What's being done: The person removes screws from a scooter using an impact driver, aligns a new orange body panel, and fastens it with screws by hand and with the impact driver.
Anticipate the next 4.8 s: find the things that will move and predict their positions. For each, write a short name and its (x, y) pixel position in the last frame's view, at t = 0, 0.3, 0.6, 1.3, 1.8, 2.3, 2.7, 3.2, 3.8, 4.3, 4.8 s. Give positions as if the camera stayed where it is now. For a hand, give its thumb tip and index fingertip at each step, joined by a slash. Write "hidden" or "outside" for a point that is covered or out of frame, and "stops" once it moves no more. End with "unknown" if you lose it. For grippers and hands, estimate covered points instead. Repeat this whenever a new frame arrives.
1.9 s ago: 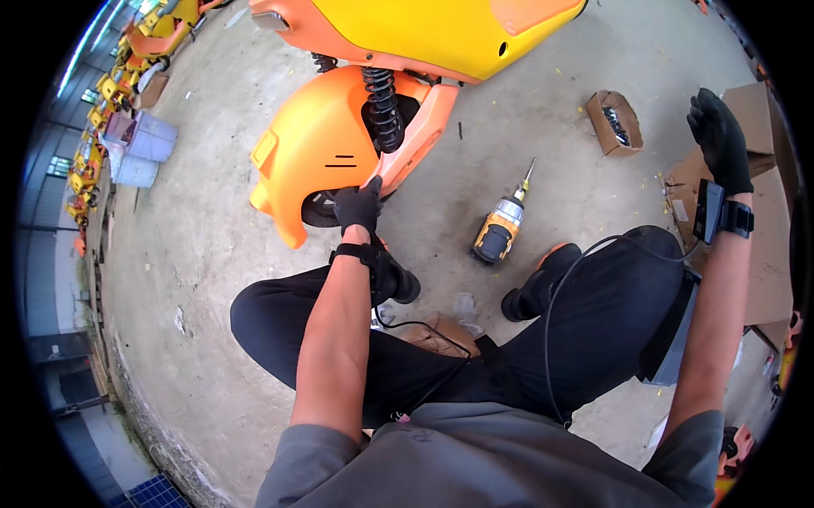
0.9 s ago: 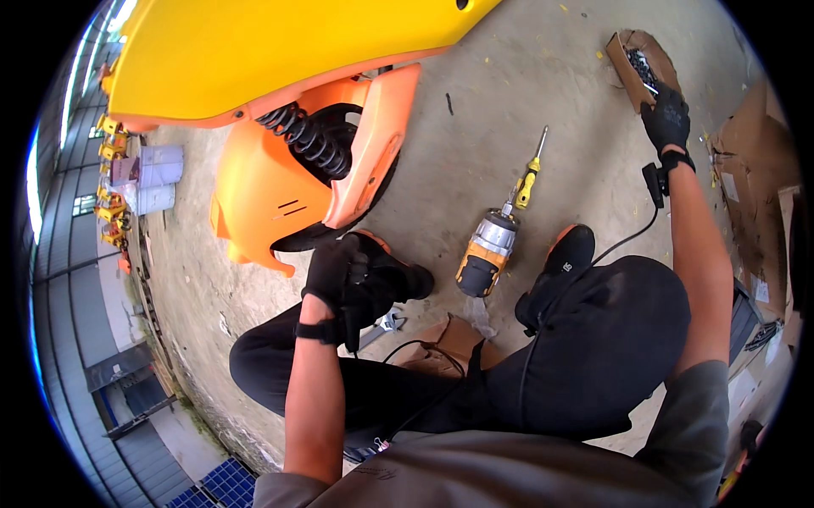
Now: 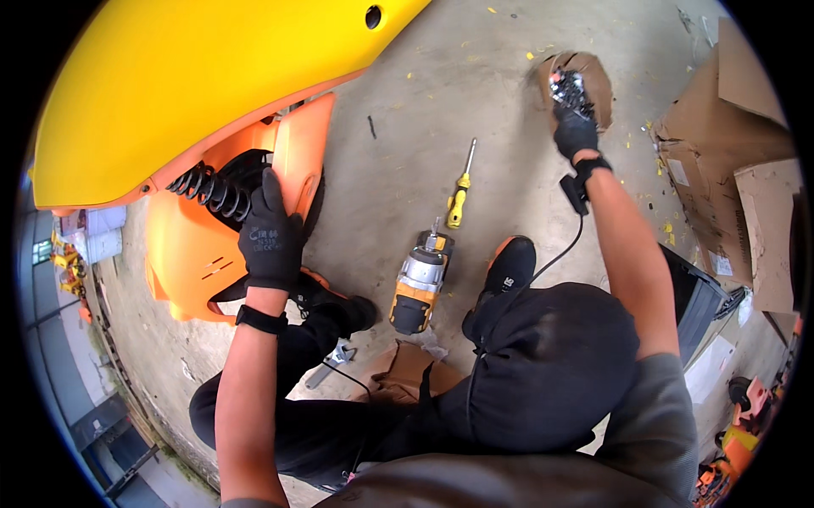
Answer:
small cardboard box of screws: (575, 91) (545, 146) (530, 168) stops
left hand: (293, 218)/(266, 170) (295, 215)/(267, 169) (292, 215)/(267, 168) (291, 212)/(266, 167) (292, 212)/(266, 167) (294, 211)/(268, 167) (293, 210)/(268, 167) (294, 210)/(268, 169) (295, 210)/(268, 168) (297, 212)/(270, 171) (333, 273)/(330, 250)
right hand: (562, 104)/(555, 78) (550, 195)/(542, 178) (553, 161)/(551, 157) (524, 152)/(523, 142) (529, 157)/(529, 153) (518, 142)/(514, 136) (514, 145)/(517, 140) (509, 149)/(511, 141) (519, 149)/(516, 142) (526, 134)/(529, 135) (522, 148)/(524, 144)

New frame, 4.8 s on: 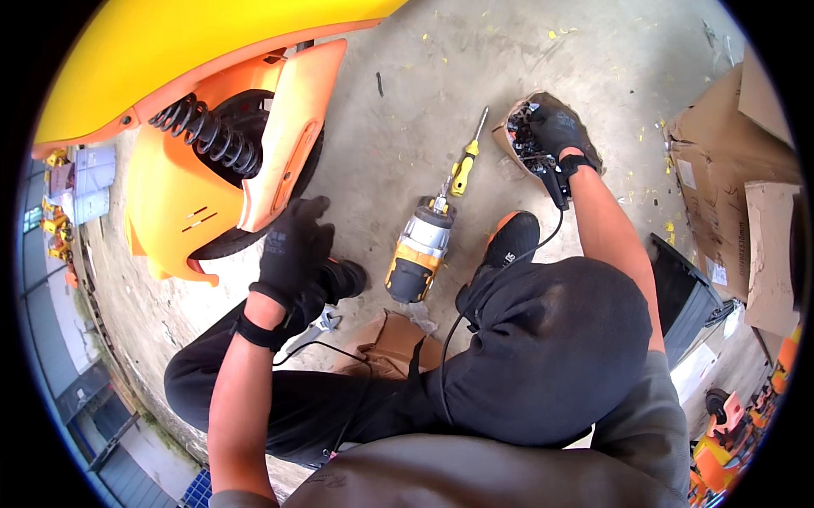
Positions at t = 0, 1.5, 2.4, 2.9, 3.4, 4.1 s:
left hand: (327, 231)/(325, 206) (361, 238)/(364, 213) (366, 223)/(365, 198) (436, 217)/(440, 155) (394, 213)/(407, 182) (429, 235)/(412, 199)
right hand: (534, 125)/(536, 121) (548, 132)/(548, 124) (535, 120)/(522, 120) (495, 182)/(501, 177) (418, 215)/(422, 218) (560, 161)/(565, 163)

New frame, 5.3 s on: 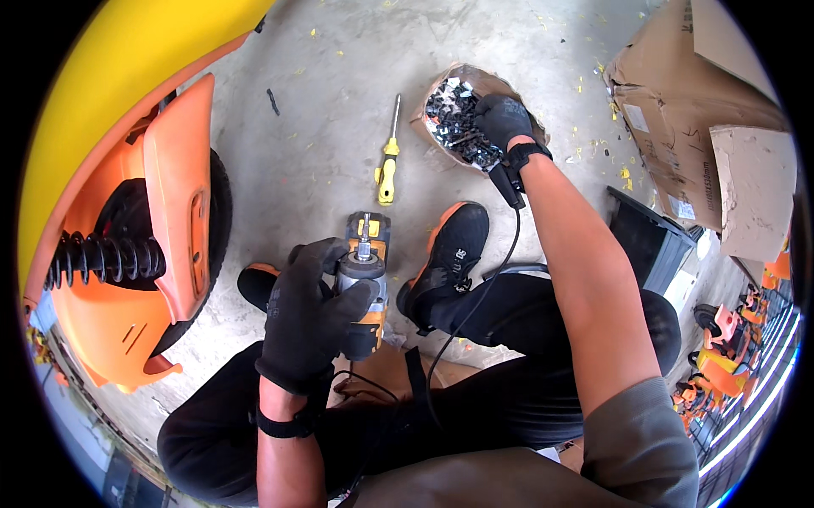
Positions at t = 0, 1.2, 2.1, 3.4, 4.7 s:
yellow and black impact driver: (364, 279) (364, 279) (364, 279) (376, 466) (368, 419)
left hand: (354, 292)/(343, 252) (311, 254)/(301, 217) (261, 288)/(273, 263) (228, 272)/(245, 247) (237, 277)/(264, 266)
right hand: (479, 117)/(479, 109) (357, 162)/(366, 143) (385, 280)/(386, 226) (358, 377)/(352, 347) (368, 350)/(356, 326)

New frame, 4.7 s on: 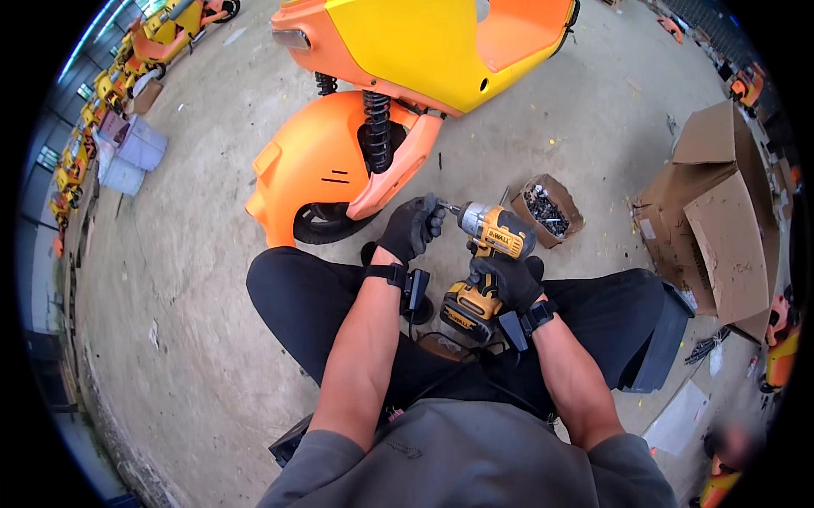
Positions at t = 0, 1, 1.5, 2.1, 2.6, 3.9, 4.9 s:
yellow and black impact driver: (486, 262) (469, 251) (437, 222) stops
small metal screw: (440, 202) (434, 196) (404, 160) (406, 162) (410, 162) (430, 163) (435, 163)
left hand: (431, 194)/(442, 203) (422, 190)/(432, 192) (403, 166)/(414, 163) (408, 164)/(417, 164) (413, 170)/(421, 170) (424, 246)/(414, 244) (428, 246)/(419, 244)
right hand: (478, 265)/(473, 255) (465, 242)/(459, 242) (437, 217)/(432, 217) (420, 235)/(423, 223) (421, 225)/(420, 221) (432, 210)/(426, 205) (436, 210)/(430, 206)

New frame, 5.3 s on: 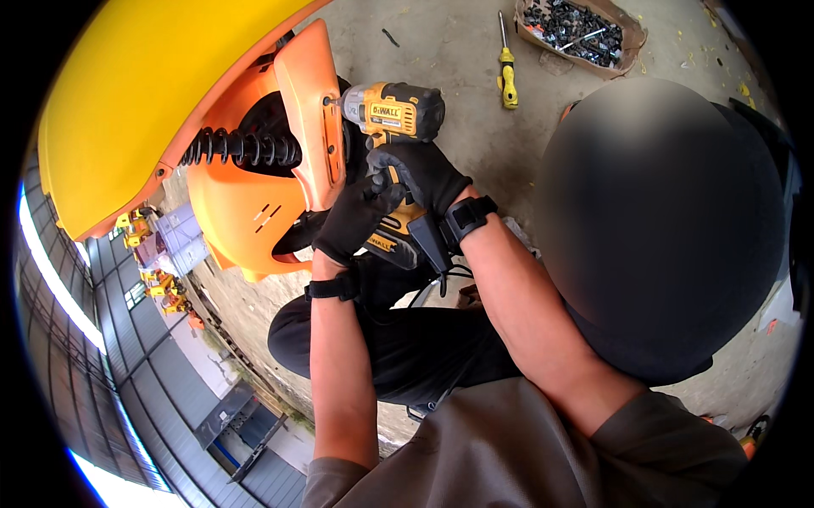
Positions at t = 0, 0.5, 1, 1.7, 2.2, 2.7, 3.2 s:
yellow and black impact driver: (394, 146) (394, 146) (393, 146) (392, 144) (393, 144) (394, 147) (442, 104)
left hand: (399, 193)/(396, 191) (399, 191)/(393, 192) (400, 189)/(395, 188) (402, 188)/(399, 183) (401, 187)/(398, 189) (404, 189)/(402, 180) (341, 170)/(356, 173)
right hand: (374, 159)/(368, 150) (373, 153)/(367, 146) (373, 157)/(366, 145) (373, 153)/(367, 140) (375, 152)/(369, 141) (377, 156)/(372, 144) (437, 115)/(435, 94)

